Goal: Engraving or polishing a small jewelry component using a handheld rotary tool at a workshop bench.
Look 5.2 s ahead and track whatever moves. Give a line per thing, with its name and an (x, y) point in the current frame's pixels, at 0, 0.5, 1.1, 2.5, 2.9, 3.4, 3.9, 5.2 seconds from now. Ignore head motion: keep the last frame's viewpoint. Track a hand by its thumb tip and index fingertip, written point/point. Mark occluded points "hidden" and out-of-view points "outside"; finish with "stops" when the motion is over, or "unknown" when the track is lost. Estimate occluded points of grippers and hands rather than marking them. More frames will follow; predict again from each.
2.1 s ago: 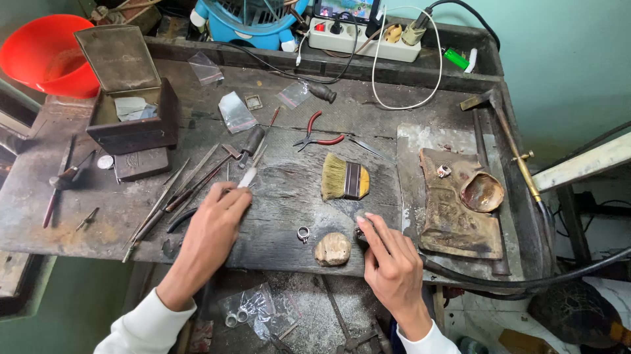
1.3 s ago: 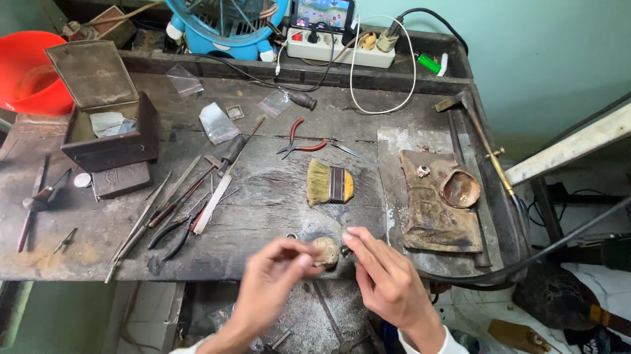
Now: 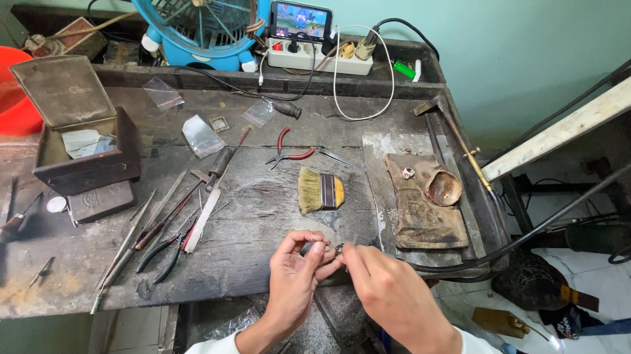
silver rotary tool handpiece: (361, 253) (371, 254) (360, 255) (354, 256) (353, 257) (361, 258) (363, 259) (371, 261)
small metal chuck key: (341, 248) (347, 271) (349, 256) (349, 257) (349, 257) (344, 258) (342, 260) hidden
left hand: (321, 246)/(319, 242) (323, 247)/(322, 244) (322, 251)/(322, 248) (321, 252)/(320, 250) (326, 254)/(324, 253) (328, 257)/(327, 255) stops
right hand: (356, 268)/(347, 251) (360, 273)/(350, 259) (370, 277)/(344, 250) (360, 269)/(355, 254) (360, 267)/(354, 252) (357, 275)/(350, 257) (354, 276)/(349, 259) (353, 281)/(341, 257)

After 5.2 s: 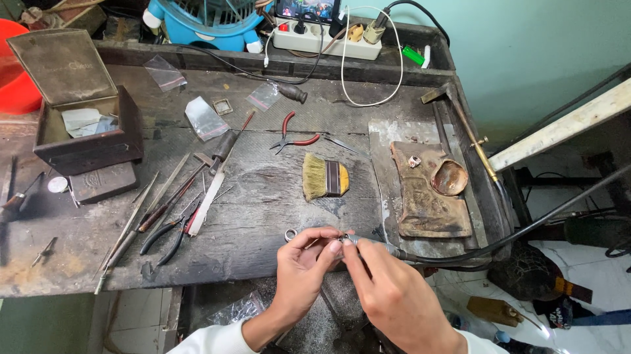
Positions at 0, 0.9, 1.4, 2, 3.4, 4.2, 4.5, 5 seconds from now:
silver rotary tool handpiece: (377, 247) (371, 246) (376, 247) (373, 245) (353, 252) (360, 256) (368, 257) (374, 265)
small metal chuck key: hidden hidden hidden hidden hidden (358, 257) (365, 259) (372, 267)
left hand: (337, 245)/(336, 238) (330, 241)/(331, 240) (333, 242)/(336, 239) (330, 240)/(332, 237) (343, 257)/(335, 257) (350, 258)/(339, 262) (353, 257)/(344, 257) (359, 267)/(360, 257)
right hand: (359, 267)/(348, 242) (365, 265)/(351, 241) (359, 266)/(347, 254) (359, 257)/(338, 230) (360, 262)/(359, 262) (364, 258)/(372, 267) (367, 267)/(372, 266) (379, 274)/(379, 267)

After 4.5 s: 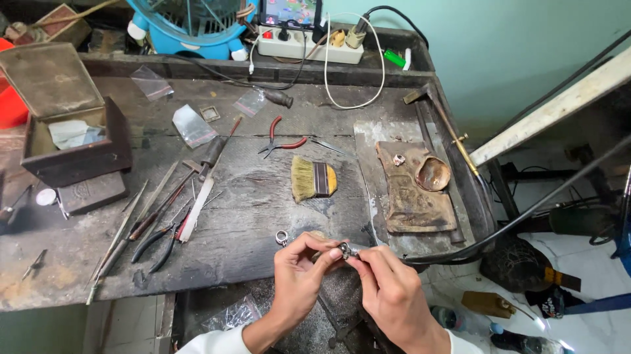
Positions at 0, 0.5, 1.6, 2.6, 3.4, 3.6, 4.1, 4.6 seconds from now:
silver rotary tool handpiece: (355, 252) (361, 259) (351, 252) (376, 283) (378, 217) (381, 218) (382, 217) (376, 220)
small metal chuck key: (353, 255) (358, 261) (350, 256) (338, 192) stops
silver ring: (282, 237) (282, 237) (282, 237) (282, 237) hidden hidden hidden (299, 226)
flat white sharpening stick: (196, 209) (196, 209) (196, 209) (196, 209) (289, 220) (314, 229) (312, 230) (241, 200)
left hand: (340, 253)/(331, 253) (346, 262)/(346, 252) (341, 254)/(331, 261) (345, 288)/(336, 289) (286, 222)/(294, 212) (311, 226)/(323, 220) (307, 232)/(314, 219) (303, 232)/(303, 220)
right hand: (353, 261)/(358, 260) (365, 266)/(364, 260) (355, 252)/(358, 263) (381, 286)/(377, 275) (375, 218)/(385, 205) (377, 218)/(384, 207) (379, 216)/(386, 206) (370, 218)/(378, 210)

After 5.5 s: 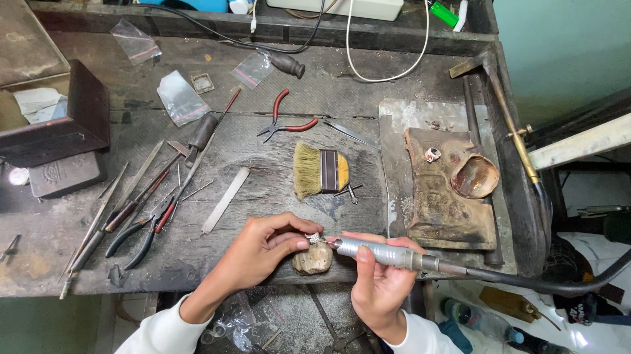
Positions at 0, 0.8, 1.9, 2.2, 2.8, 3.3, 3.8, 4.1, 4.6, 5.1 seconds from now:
silver rotary tool handpiece: (379, 253) (376, 246) (375, 241) (375, 241) (376, 242) (375, 243) (375, 244) (375, 249) (392, 254) (389, 279)
silver ring: (313, 238) (314, 239) (313, 242) (314, 242) (314, 241) (314, 241) (314, 242) (314, 242) (314, 240) (266, 230)
left hand: (307, 243)/(315, 234) (309, 242)/(303, 249) (309, 244)/(295, 252) (309, 244)/(296, 251) (309, 244)/(297, 251) (309, 244)/(302, 252) (310, 245)/(300, 252) (309, 245)/(304, 252) (306, 243)/(320, 233) (326, 312)/(322, 265)
right hand: (362, 251)/(385, 248) (348, 246)/(360, 237) (350, 242)/(356, 233) (349, 243)/(358, 233) (349, 243)/(356, 234) (349, 243)/(356, 234) (348, 245)/(357, 236) (350, 247)/(360, 238) (371, 249)/(381, 240) (371, 293)/(366, 269)

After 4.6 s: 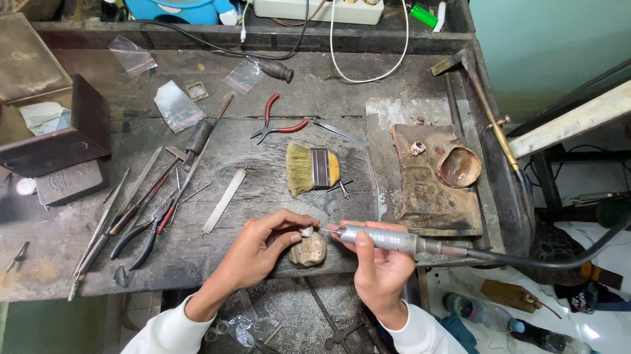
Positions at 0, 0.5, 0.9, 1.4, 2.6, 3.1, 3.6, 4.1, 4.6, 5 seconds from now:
silver rotary tool handpiece: (380, 239) (378, 263) (331, 275) (329, 277) (336, 273) (343, 276) (310, 265) (303, 261) (319, 263) (297, 261)
small metal chuck key: (341, 187) (341, 187) (341, 187) (339, 184) (318, 286) (306, 284) (291, 268) (289, 262) (292, 273) (292, 262)
silver ring: (307, 231) (261, 223) stops
wide brush with yellow handle: (313, 168) (313, 168) (313, 168) (309, 166) (298, 171) stops
left hand: (299, 234)/(312, 224) (320, 296)/(314, 252) (289, 276)/(288, 272) (282, 275)/(275, 284) (305, 282)/(301, 270) (305, 283)/(304, 276) (284, 266)/(288, 265) stops
right hand: (360, 235)/(369, 226) (362, 276)/(357, 255) (333, 322)/(347, 327) (339, 184)/(343, 167) (327, 296)/(331, 289) (309, 296)/(318, 290) (301, 275)/(292, 268) (301, 269)/(288, 258) (298, 284)/(300, 279) (303, 270)/(301, 276)

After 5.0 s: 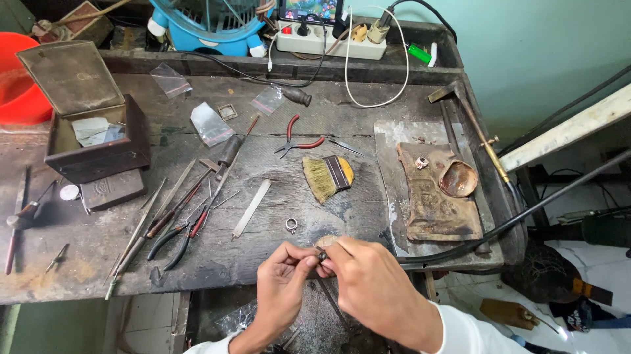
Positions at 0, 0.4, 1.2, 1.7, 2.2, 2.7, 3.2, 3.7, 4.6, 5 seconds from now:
silver rotary tool handpiece: (325, 257) (318, 254) (322, 250) (321, 251) (321, 248) (325, 252) (329, 257) (327, 258) (371, 262) (365, 260)
left hand: (317, 259)/(316, 259) (312, 253)/(312, 255) (310, 252)/(309, 254) (310, 255)/(307, 259) (312, 255)/(312, 254) (316, 260)/(315, 256) (321, 265)/(322, 251) (323, 267)/(318, 263) (327, 270)/(327, 263) (321, 266)/(312, 273)
right hand: (333, 261)/(332, 267) (333, 253)/(323, 260) (329, 267)/(325, 257) (325, 266)/(315, 255) (332, 271)/(321, 254) (333, 272)/(330, 254) (348, 263)/(340, 253) (340, 273)/(342, 275) (335, 276)/(340, 261) (332, 281)/(337, 273)

